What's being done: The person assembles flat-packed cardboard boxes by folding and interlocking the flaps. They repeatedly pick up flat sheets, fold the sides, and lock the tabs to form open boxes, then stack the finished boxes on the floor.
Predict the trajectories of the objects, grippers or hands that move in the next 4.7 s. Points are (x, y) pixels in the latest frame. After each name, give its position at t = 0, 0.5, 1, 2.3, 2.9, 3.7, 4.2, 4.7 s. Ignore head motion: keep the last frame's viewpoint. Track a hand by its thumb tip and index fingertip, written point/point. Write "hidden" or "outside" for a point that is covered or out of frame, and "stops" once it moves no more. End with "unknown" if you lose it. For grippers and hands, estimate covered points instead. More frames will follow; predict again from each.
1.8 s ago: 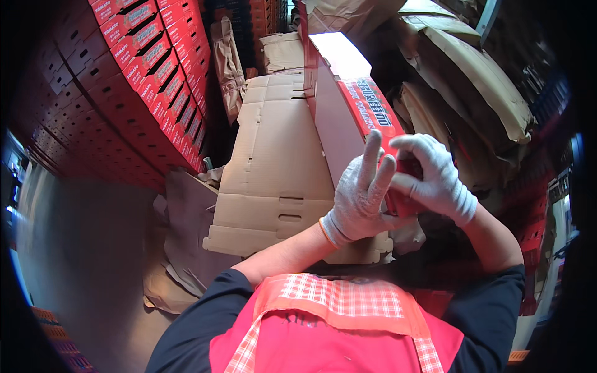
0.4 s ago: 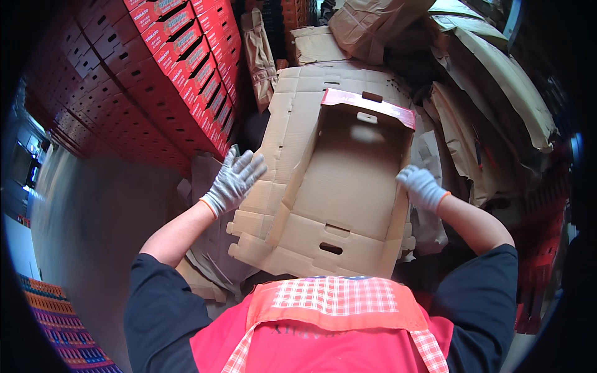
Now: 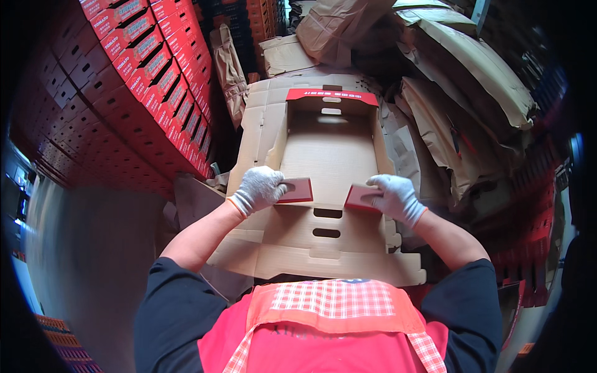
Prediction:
red cardboard tomato box: (328, 163) (322, 197) (336, 176) (280, 182) (304, 163) (370, 137) (360, 136) (284, 169)
left hand: (288, 191)/(277, 188) (268, 262)/(282, 246) (273, 209)/(263, 191) (369, 199)/(338, 150) (270, 209)/(276, 187) (424, 221)/(417, 162) (418, 236)/(401, 185) (253, 241)/(235, 221)
right hand: (366, 200)/(372, 186) (388, 260)/(373, 236) (394, 186)/(385, 170) (350, 124)/(365, 123) (348, 137)/(340, 94) (401, 174)/(404, 146) (348, 178)/(339, 169) (294, 230)/(283, 192)

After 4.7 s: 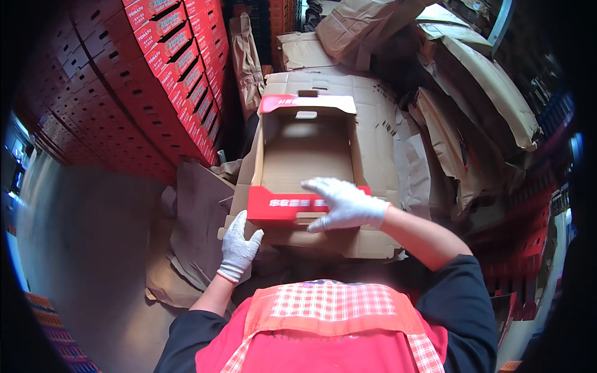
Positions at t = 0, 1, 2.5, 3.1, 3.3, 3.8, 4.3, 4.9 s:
red cardboard tomato box: (308, 160) (500, 333) (477, 310) (479, 325) (478, 328) (477, 320) (515, 316) (489, 310)
stack of red tomato boxes: hidden (439, 331) (414, 315) (430, 326) (428, 328) (444, 285) (478, 318) hidden
left hand: (264, 232)/(247, 210) (438, 351)/(456, 352) (455, 268)/(446, 268) (497, 290)/(491, 287) (492, 293)/(487, 291) (516, 251)/(507, 254) (522, 278)/(522, 277) (511, 266)/(502, 271)
right hand: (312, 223)/(305, 184) (475, 351)/(503, 342) (433, 342)/(434, 338) (430, 356)/(430, 353) (429, 359)/(428, 357) (418, 324)/(415, 322) (424, 355)/(425, 356) (430, 355)/(429, 356)

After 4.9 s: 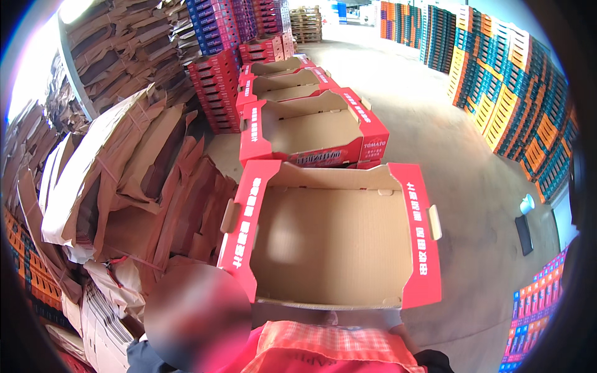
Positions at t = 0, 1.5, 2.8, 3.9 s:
red cardboard tomato box: (331, 238) (337, 133) (301, 112) (303, 121)
stack of red tomato boxes: hidden (341, 202) (314, 165) hidden
left hand: (217, 268)/(237, 265) (293, 145)/(295, 145) (255, 109)/(257, 115) (254, 110)/(256, 115)
right hand: (383, 297)/(383, 298) (384, 185)/(381, 186) (347, 166)/(347, 164) (339, 168)/(341, 167)

